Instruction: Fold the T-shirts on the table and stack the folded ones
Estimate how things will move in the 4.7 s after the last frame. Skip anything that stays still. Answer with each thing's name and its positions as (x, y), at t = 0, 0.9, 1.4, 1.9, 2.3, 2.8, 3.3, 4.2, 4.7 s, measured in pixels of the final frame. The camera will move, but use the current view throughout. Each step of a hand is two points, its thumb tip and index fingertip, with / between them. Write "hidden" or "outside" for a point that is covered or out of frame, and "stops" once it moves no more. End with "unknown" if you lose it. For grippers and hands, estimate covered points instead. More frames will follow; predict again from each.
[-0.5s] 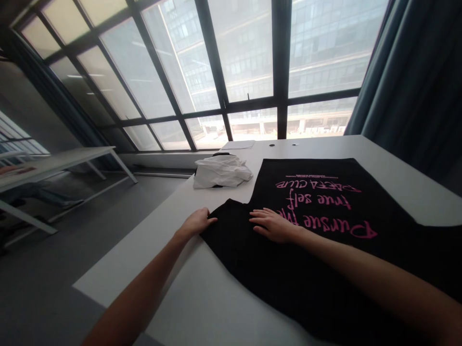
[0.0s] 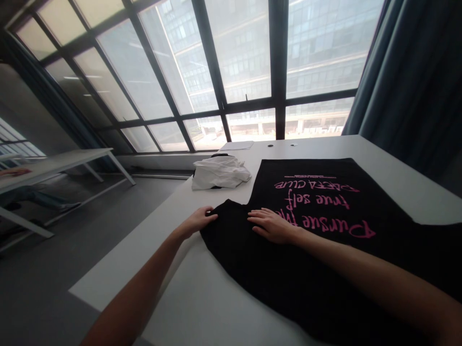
left hand: (220, 216)/(217, 216) (247, 237)/(254, 219) (239, 221)/(245, 217) (249, 240)/(256, 221) (242, 214)/(250, 205) (251, 204)/(249, 205) (256, 240)/(264, 223) (258, 225)/(259, 206) (257, 225)/(257, 206)
right hand: (254, 229)/(245, 221) (261, 204)/(252, 207) (266, 205)/(262, 205) (266, 216)/(263, 211) (271, 221)/(264, 214) (270, 218)/(261, 206) (274, 221)/(264, 210) (262, 220)/(258, 207) (266, 211)/(261, 203)

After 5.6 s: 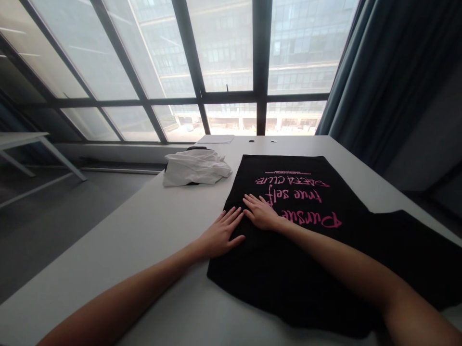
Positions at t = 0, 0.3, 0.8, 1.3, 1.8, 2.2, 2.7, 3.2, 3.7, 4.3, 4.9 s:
left hand: (244, 238)/(246, 214) (244, 237)/(246, 213) (243, 235)/(246, 212) (243, 235)/(246, 212) (243, 235)/(246, 212) (244, 235)/(246, 212) (236, 218)/(237, 204) (239, 220)/(240, 203) stops

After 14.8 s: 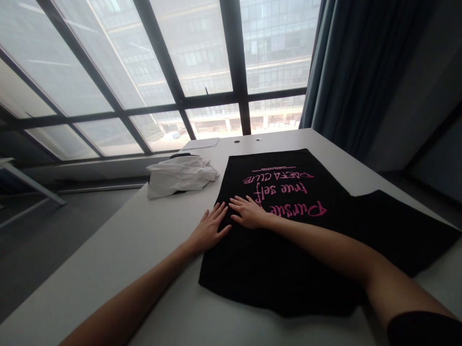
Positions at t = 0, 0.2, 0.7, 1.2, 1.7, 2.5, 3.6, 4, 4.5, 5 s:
black T-shirt with pink lettering: (287, 212) (287, 212) (287, 212) (287, 212) (287, 212) (278, 210) (279, 209) (288, 207) (284, 209) (283, 210)
left hand: (231, 226)/(230, 207) (231, 225)/(229, 206) (241, 257)/(253, 244) (242, 280)/(261, 251) (240, 251)/(254, 233) (310, 233)/(322, 220) (368, 227)/(371, 213) (355, 191)/(354, 186) (345, 205)/(352, 184) (347, 212)/(348, 200)

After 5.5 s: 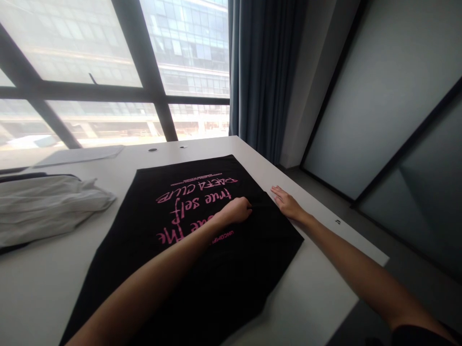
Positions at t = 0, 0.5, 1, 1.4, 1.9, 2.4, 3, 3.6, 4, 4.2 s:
left hand: (250, 211)/(253, 215) (247, 215)/(255, 204) (248, 208)/(251, 208) (243, 205)/(249, 197) (252, 238)/(261, 237) (291, 246)/(297, 226) (293, 270)/(302, 238) (294, 271)/(302, 239) (292, 267)/(293, 232) (290, 257)/(294, 240)
right hand: (274, 197)/(267, 188) (266, 207)/(263, 194) (269, 194)/(262, 189) (262, 195)/(258, 193) (262, 196)/(258, 193) (262, 196)/(258, 193) (269, 190)/(270, 193) (271, 202)/(272, 202) (268, 191)/(265, 190) (262, 200)/(257, 189)

